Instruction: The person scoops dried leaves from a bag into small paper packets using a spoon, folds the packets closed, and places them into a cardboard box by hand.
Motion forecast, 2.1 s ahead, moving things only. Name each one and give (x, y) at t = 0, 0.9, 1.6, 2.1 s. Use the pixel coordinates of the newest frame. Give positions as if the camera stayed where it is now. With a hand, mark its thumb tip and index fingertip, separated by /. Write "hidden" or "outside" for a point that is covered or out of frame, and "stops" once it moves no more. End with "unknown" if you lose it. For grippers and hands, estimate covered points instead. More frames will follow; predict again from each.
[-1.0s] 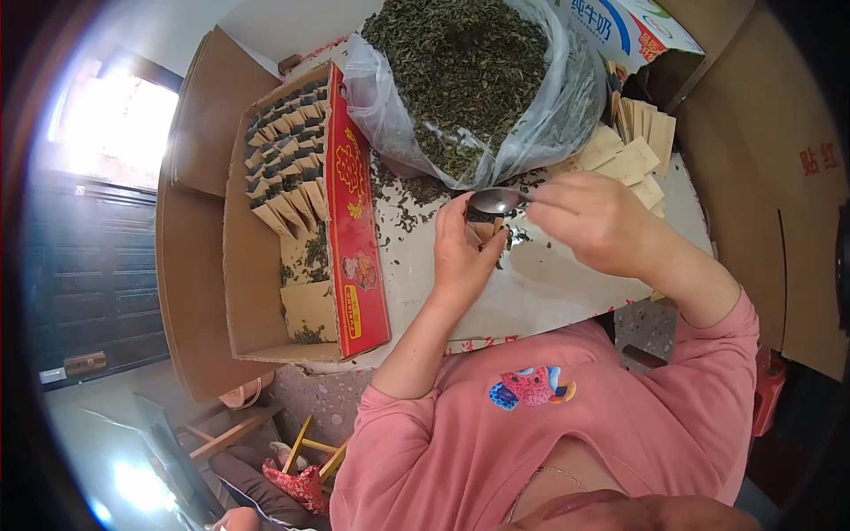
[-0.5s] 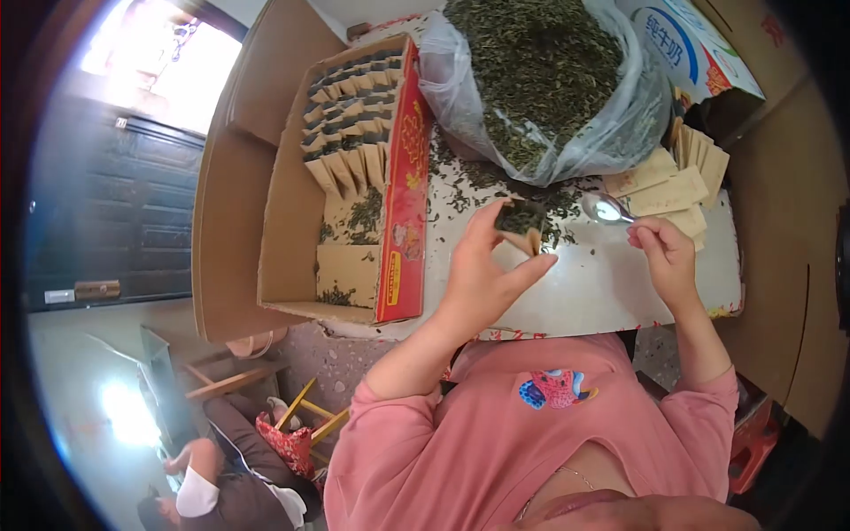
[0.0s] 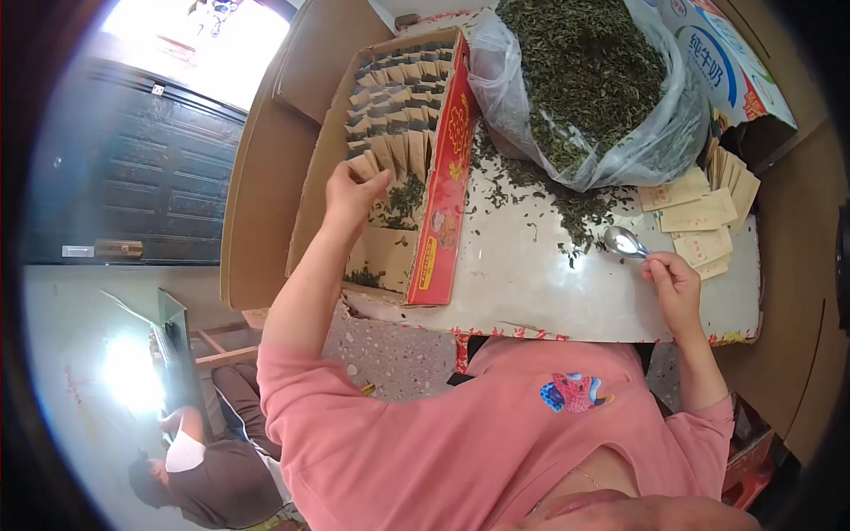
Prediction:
metal spoon: (634, 247) (626, 254) (628, 258) (678, 239)
small brown paper packet of leaves: (363, 167) (366, 149) (375, 151) (375, 151)
left hand: (388, 174)/(371, 169) (387, 162)/(356, 156) (372, 156)/(351, 140) (635, 243)/(642, 215)
right hand: (655, 263)/(648, 259) (647, 269)/(641, 266) (649, 274)/(644, 268) (693, 261)/(691, 255)

